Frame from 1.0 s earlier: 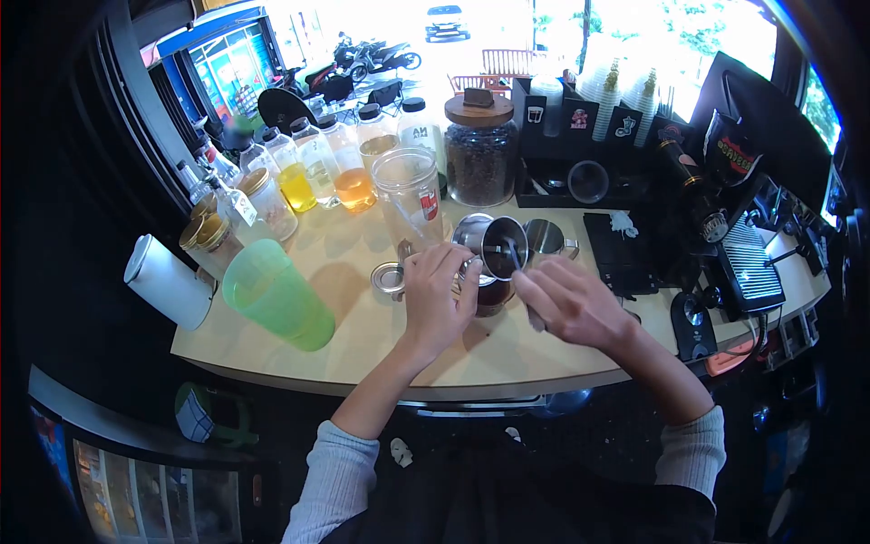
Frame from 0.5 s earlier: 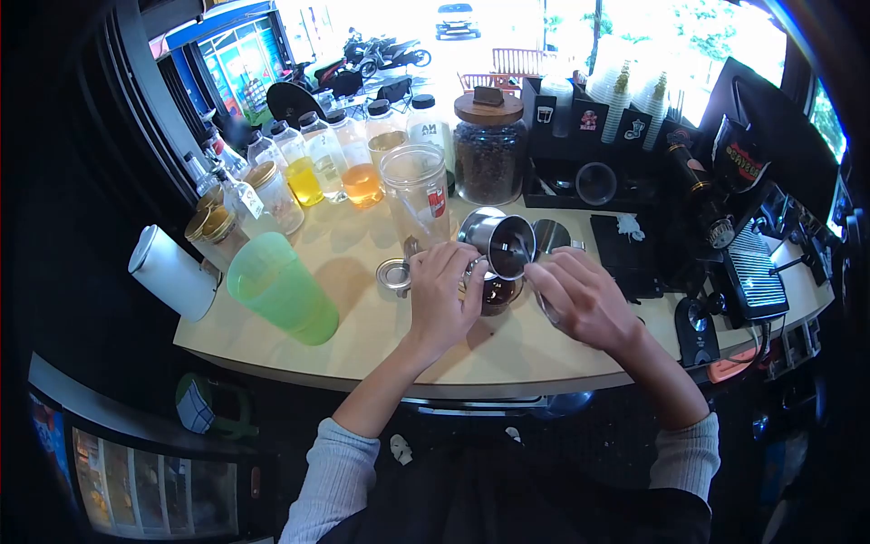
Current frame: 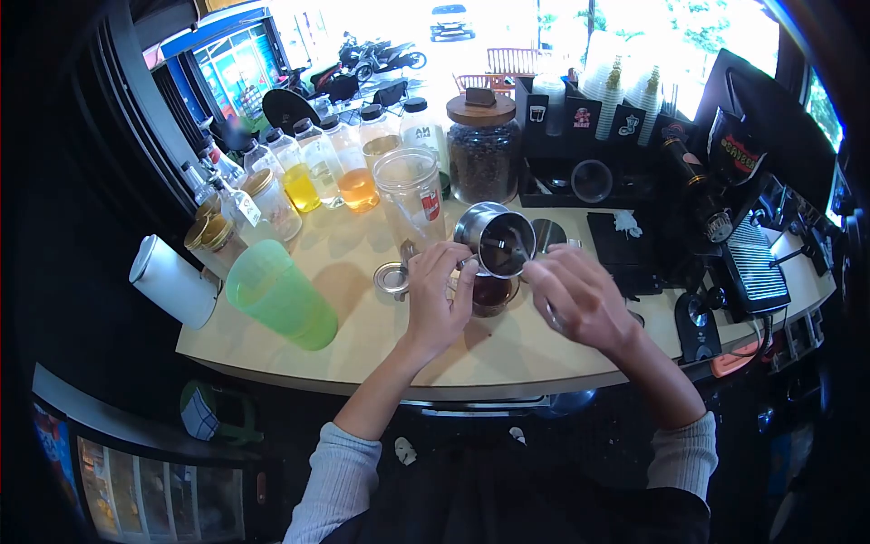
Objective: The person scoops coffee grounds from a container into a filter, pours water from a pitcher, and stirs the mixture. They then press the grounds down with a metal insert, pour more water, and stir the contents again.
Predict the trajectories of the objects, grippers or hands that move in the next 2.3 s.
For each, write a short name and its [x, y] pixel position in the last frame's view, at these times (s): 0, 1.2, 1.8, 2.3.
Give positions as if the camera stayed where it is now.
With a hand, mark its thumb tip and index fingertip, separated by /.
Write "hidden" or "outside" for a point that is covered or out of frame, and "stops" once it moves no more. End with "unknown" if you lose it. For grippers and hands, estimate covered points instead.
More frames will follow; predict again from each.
metal spoon: [540, 283] [528, 293] [545, 280] [545, 265]
left hand: [474, 266]/[470, 263] [460, 260]/[466, 254] stops
right hand: [537, 296]/[531, 267] [533, 321]/[518, 292] [543, 298]/[533, 279] [546, 274]/[537, 270]

